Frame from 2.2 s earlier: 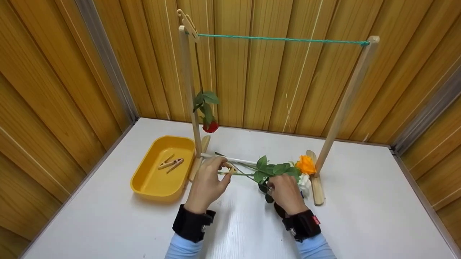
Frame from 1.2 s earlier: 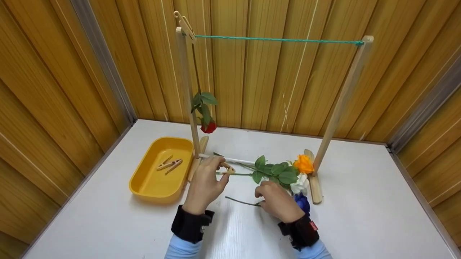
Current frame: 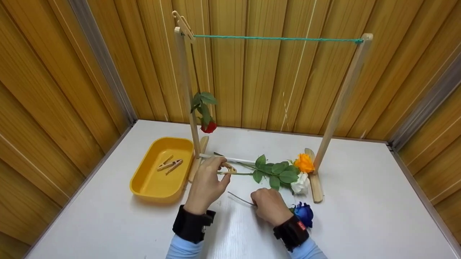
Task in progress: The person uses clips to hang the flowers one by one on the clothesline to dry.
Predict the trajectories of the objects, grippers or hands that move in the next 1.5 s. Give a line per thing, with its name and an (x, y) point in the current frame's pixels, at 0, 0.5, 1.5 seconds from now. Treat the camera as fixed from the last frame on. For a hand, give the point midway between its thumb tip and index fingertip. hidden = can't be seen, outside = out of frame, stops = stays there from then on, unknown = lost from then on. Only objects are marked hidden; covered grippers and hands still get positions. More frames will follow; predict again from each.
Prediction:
blue rose: (281, 210) (284, 195) (267, 173)
beige clothespin: (228, 168) (227, 165) (225, 140)
left hand: (233, 170) (231, 166) (230, 143)
right hand: (264, 209) (266, 187) (264, 153)

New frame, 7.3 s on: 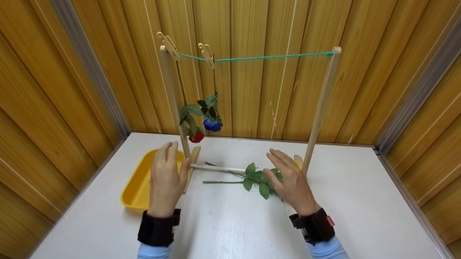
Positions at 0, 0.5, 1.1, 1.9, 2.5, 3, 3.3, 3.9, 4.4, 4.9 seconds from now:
pale pink clothespin: hidden (165, 176) (165, 176) hidden hidden hidden (172, 167) (168, 160) (200, 169) (229, 177)
left hand: (188, 154) (204, 174) (200, 177) (175, 174) (172, 179) (174, 176) (171, 174) (168, 169) (201, 174) (227, 182)
right hand: (270, 165) (268, 179) (244, 190) (225, 185) (219, 184) unknown

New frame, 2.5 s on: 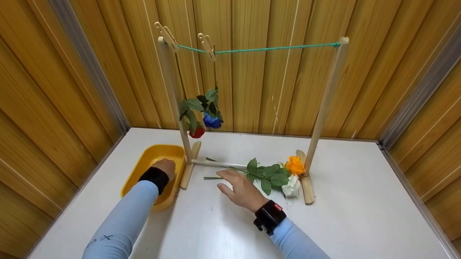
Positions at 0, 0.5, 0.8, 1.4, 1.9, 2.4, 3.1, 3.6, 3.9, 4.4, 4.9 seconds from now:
pale pink clothespin: hidden hidden (172, 163) (168, 156) (201, 165) (231, 173) (242, 181) (241, 182) (240, 182) (240, 182) (233, 174)
left hand: (173, 175) (174, 171) (171, 169) (168, 165) (202, 170) (228, 178) (242, 183) (242, 183) (244, 183) (243, 182) (234, 176)

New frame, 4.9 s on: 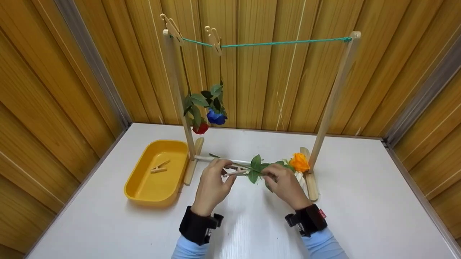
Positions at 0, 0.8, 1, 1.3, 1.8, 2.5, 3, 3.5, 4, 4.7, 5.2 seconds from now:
white rose: (274, 178) (272, 177) (272, 177) (272, 179) (272, 180) (276, 184) (279, 196) (286, 204) (288, 201) (278, 178) (280, 172)
orange rose: (268, 166) (268, 166) (270, 167) (270, 168) (270, 173) (271, 177) stops
pale pink clothespin: (238, 170) (230, 168) (229, 167) (228, 167) (228, 167) (227, 167) (227, 167) (228, 167) (228, 168) (226, 162) (232, 140)
left hand: (238, 173) (233, 170) (233, 170) (231, 169) (230, 169) (230, 169) (230, 169) (230, 169) (232, 169) (230, 163) (237, 140)
right hand: (266, 178) (268, 176) (267, 175) (267, 175) (269, 179) (286, 188) (285, 198) (268, 200) (268, 198) (268, 168) (273, 152)

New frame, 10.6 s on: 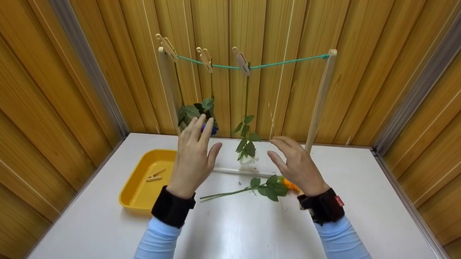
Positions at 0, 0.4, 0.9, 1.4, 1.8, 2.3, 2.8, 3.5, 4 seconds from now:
left hand: (220, 134) (229, 162) (229, 177) (218, 179) (202, 178) (182, 170) (169, 166) (169, 177) (171, 180)
right hand: (273, 149) (273, 169) (274, 183) (261, 185) (243, 179) (231, 171) (215, 169) (207, 175) (209, 176)

